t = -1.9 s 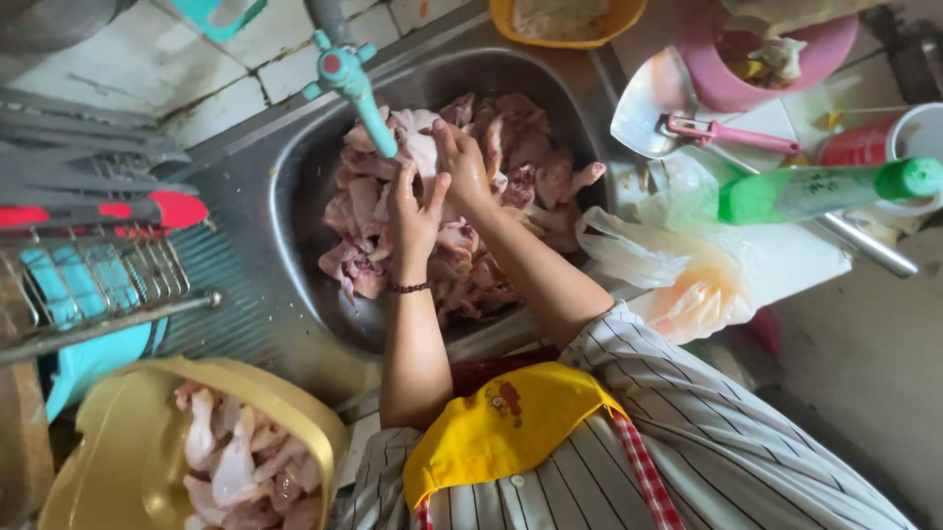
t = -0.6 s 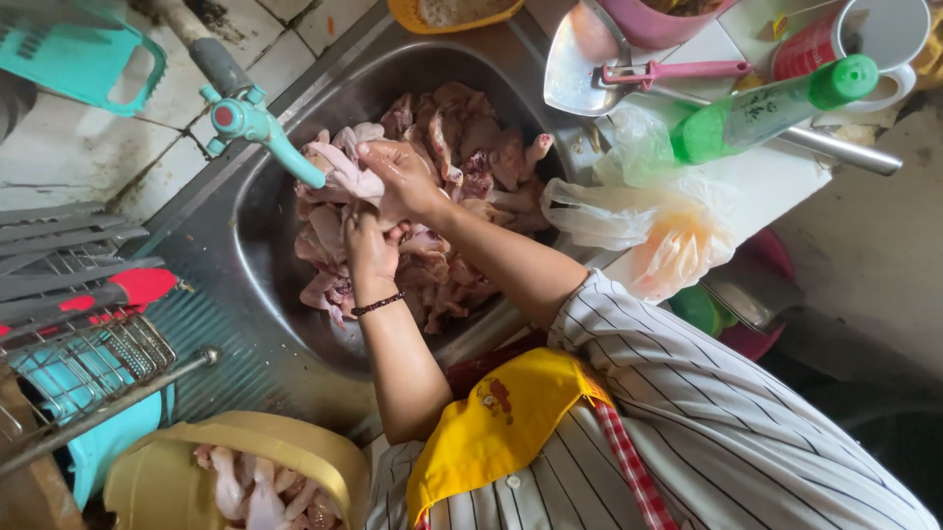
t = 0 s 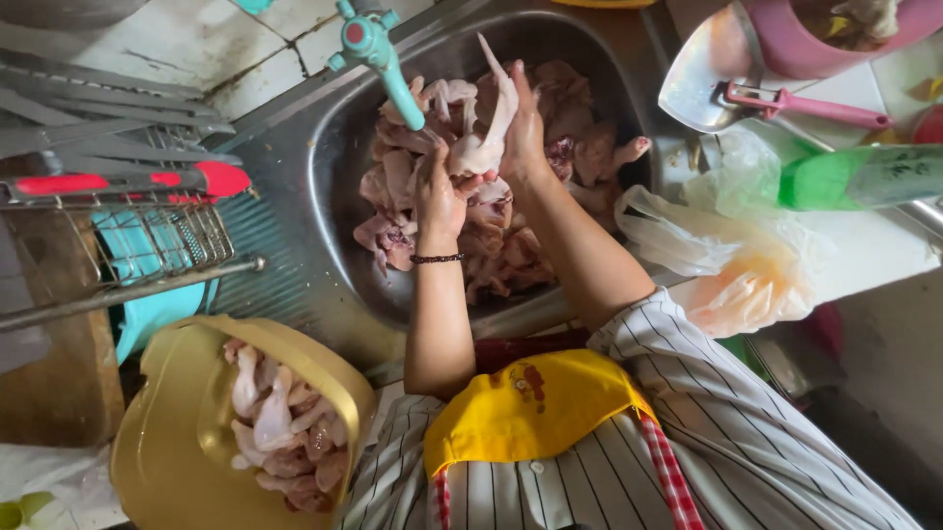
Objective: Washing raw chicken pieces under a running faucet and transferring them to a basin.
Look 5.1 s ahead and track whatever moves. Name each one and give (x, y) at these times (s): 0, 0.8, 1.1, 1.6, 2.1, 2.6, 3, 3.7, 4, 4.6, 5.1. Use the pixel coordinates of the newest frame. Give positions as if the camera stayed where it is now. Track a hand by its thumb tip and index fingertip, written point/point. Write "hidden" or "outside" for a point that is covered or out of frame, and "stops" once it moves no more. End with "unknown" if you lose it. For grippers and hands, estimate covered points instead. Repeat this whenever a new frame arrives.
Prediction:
raw chicken wing: (483, 135) (437, 148) (451, 144) (291, 209) (226, 428) stops
raw chicken wing: hidden hidden hidden hidden hidden (381, 236) (412, 99) (435, 116) (432, 136) (434, 139) (476, 134)
left hand: (438, 149)/(457, 145) (433, 156)/(438, 142) (450, 151)/(460, 173) (268, 235)/(264, 207) (161, 377)/(147, 366) (183, 348)/(161, 372) (244, 345)/(187, 352) (436, 128)/(435, 121) (420, 134)/(422, 124) (428, 136)/(427, 137) (450, 132)/(447, 123)
right hand: (519, 67)/(486, 67) (445, 105)/(451, 126) (459, 98)/(465, 126) (420, 180)/(418, 185) (397, 260)/(367, 236) (383, 248)/(375, 239) (401, 121)/(413, 118) (439, 100)/(439, 111) (427, 111)/(432, 133) (437, 109)/(423, 119) (497, 61)/(481, 84)

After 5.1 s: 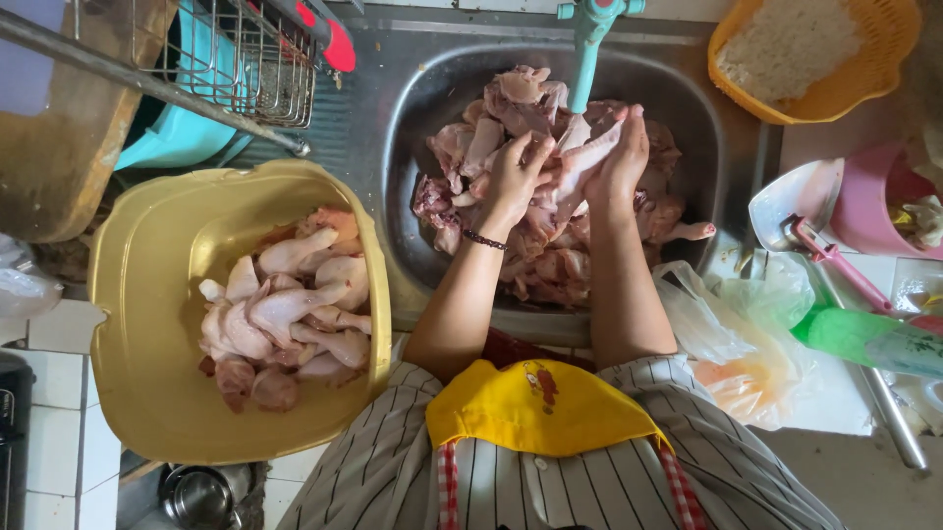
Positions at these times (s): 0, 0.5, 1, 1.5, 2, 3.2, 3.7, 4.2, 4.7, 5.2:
raw chicken wing: (584, 159) (579, 158) (577, 161) (575, 159) (579, 159) (532, 159) (512, 148) (507, 143) (515, 149) (548, 146)
left hand: (560, 145)/(557, 135) (576, 155)/(566, 141) (568, 154)/(562, 147) (561, 141)/(558, 158) (564, 157)/(563, 147) (520, 124)/(526, 115) (481, 120)/(494, 106) (483, 118)/(489, 96) (483, 119)/(498, 101) (542, 165)/(540, 129)
right hand: (643, 108)/(616, 119) (626, 121)/(610, 128) (622, 125)/(610, 129) (630, 124)/(612, 118) (633, 123)/(614, 119) (549, 130)/(547, 133) (538, 135)/(529, 135) (521, 146)/(526, 149) (536, 131)/(536, 140) (550, 151)/(561, 129)

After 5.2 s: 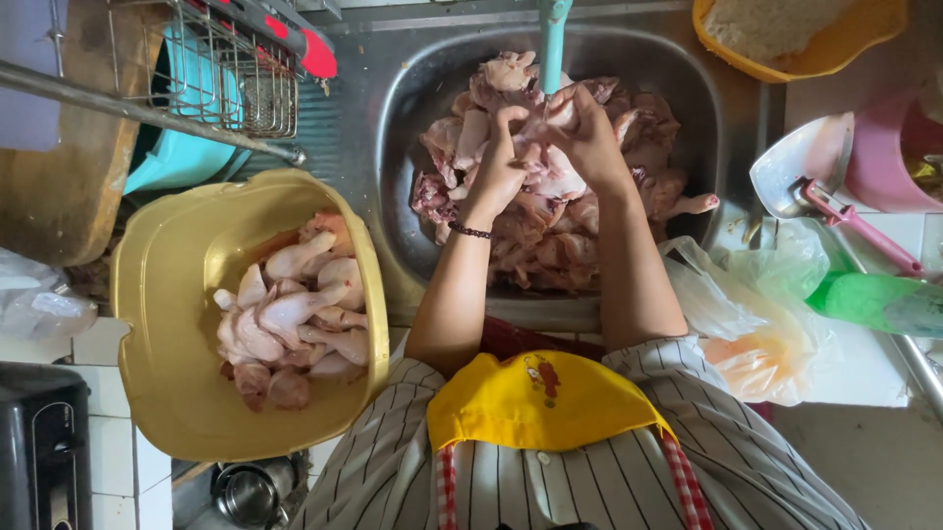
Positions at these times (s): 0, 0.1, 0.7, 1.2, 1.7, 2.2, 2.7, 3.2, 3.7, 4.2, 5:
raw chicken wing: (541, 130) (541, 127) (551, 140) (548, 133) (558, 167) (551, 155) (534, 154) (535, 142) (530, 136) (517, 150) (525, 142)
left hand: (538, 150)/(532, 114) (536, 142)/(536, 107) (528, 120)/(536, 134) (552, 156)/(543, 117) (564, 154)/(543, 126) (540, 155)/(545, 145) (533, 136)/(545, 143) (532, 136)/(536, 109) (520, 137)/(535, 119) (495, 121)/(516, 126) (533, 144)/(524, 129)
right hand: (543, 135)/(552, 111) (540, 123)/(554, 108) (555, 105)/(576, 108) (579, 91)/(564, 102) (577, 93)/(555, 102) (568, 97)/(552, 116) (559, 99)/(552, 124) (532, 139)/(538, 95) (535, 115)/(531, 90) (535, 98)/(531, 120) (546, 110)/(532, 114)

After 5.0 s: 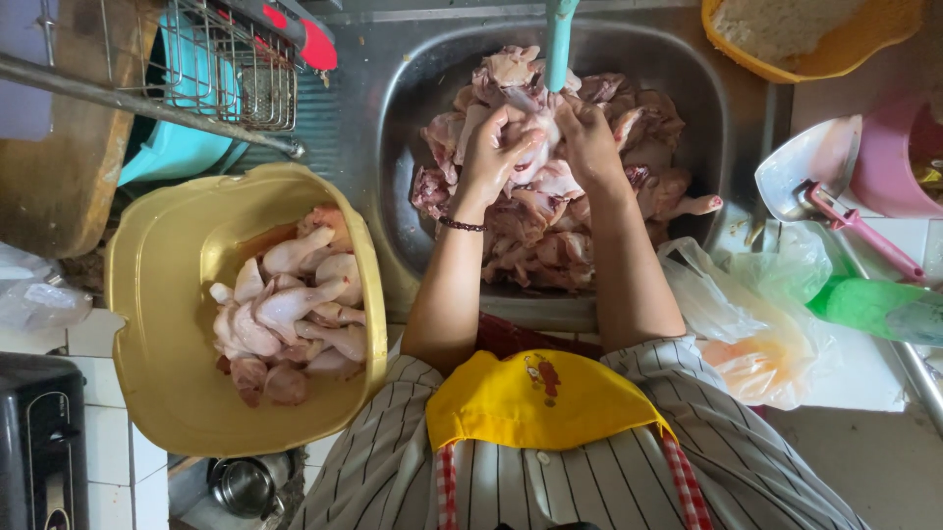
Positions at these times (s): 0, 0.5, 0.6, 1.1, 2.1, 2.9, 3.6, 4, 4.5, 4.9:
raw chicken wing: (533, 138) (545, 142) (544, 144) (544, 146) (550, 136) (557, 135) (566, 129) (561, 137) (539, 139) (527, 140)
left hand: (541, 141)/(533, 125) (536, 117)/(534, 147) (542, 121)/(545, 123) (531, 114)/(540, 118) (528, 116)/(529, 114) (571, 139)/(556, 119) (570, 152)/(570, 130) (547, 126)/(548, 117) (538, 122)/(516, 98) (507, 108)/(525, 115)
right hand: (556, 106)/(541, 110) (554, 99)/(551, 110) (552, 98)/(546, 106) (553, 97)/(546, 103) (582, 87)/(572, 102) (585, 91)/(576, 102) (592, 95)/(597, 100) (590, 95)/(569, 94) (552, 99)/(538, 109) (551, 108)/(537, 105)

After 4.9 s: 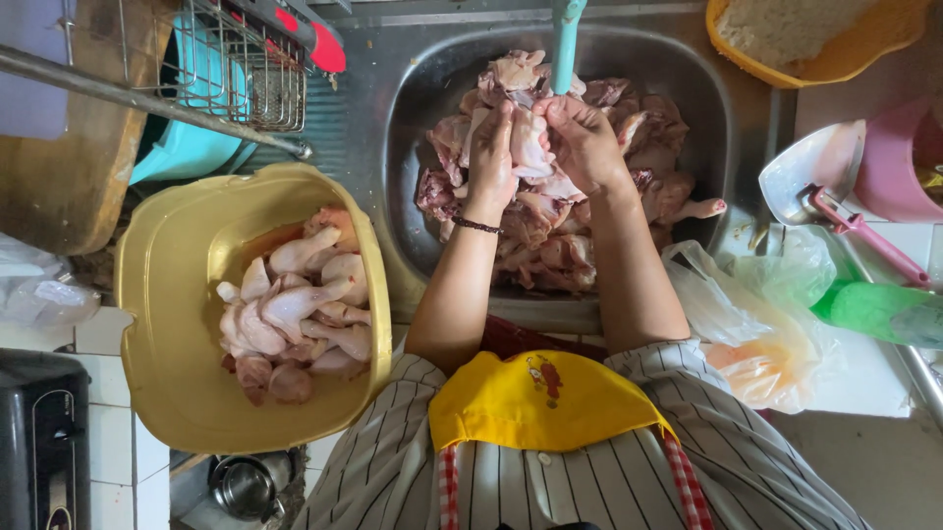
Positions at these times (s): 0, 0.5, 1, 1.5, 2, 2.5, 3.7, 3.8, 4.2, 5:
raw chicken wing: (529, 141) (530, 143) (517, 139) (418, 149) (312, 257) stops
raw chicken wing: hidden hidden hidden hidden (509, 135) (564, 123) (565, 106) (558, 101) (577, 127) (561, 124)
left hand: (509, 109)/(527, 116) (504, 111)/(519, 107) (493, 116)/(501, 123) (385, 158)/(381, 144) (310, 236)/(227, 238) (553, 134)/(548, 117) (561, 137)/(549, 117) (556, 135)/(543, 114) (560, 165)/(559, 145) (556, 127)/(546, 119)
right hand: (553, 110)/(539, 107) (558, 101)/(543, 101) (522, 121)/(526, 111) (550, 121)/(549, 121) (493, 150)/(499, 142) (581, 89)/(573, 89) (574, 95)/(564, 92) (563, 98)/(561, 91) (594, 104)/(585, 120) (579, 89)/(566, 98)

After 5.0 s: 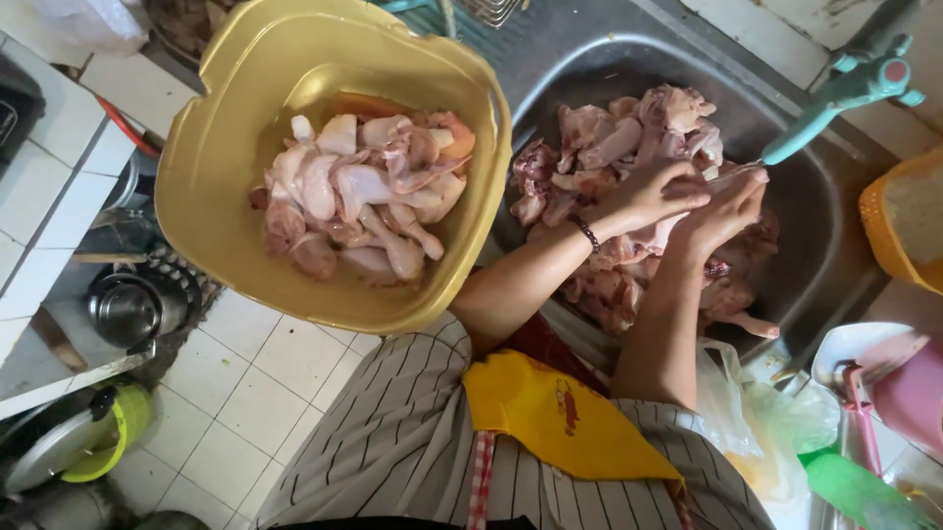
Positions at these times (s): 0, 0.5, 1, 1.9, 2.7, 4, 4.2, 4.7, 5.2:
raw chicken wing: (710, 188) (687, 202) (701, 198) (705, 166) (698, 143) (699, 132) (698, 124) (719, 161) (707, 174)
left hand: (703, 189)/(696, 175) (691, 187)/(689, 176) (693, 180)/(686, 164) (701, 182)/(695, 176) (687, 150)/(680, 134) (689, 122)/(682, 113) (690, 121)/(688, 113) (710, 160)/(734, 166) (677, 191)/(681, 172)
right hand: (756, 173)/(734, 171) (779, 179)/(751, 178) (784, 184)/(755, 181) (735, 168)/(713, 172) (708, 162)/(697, 163) (716, 159)/(710, 166) (698, 167)/(704, 160) (724, 165)/(752, 153) (684, 171)/(728, 152)

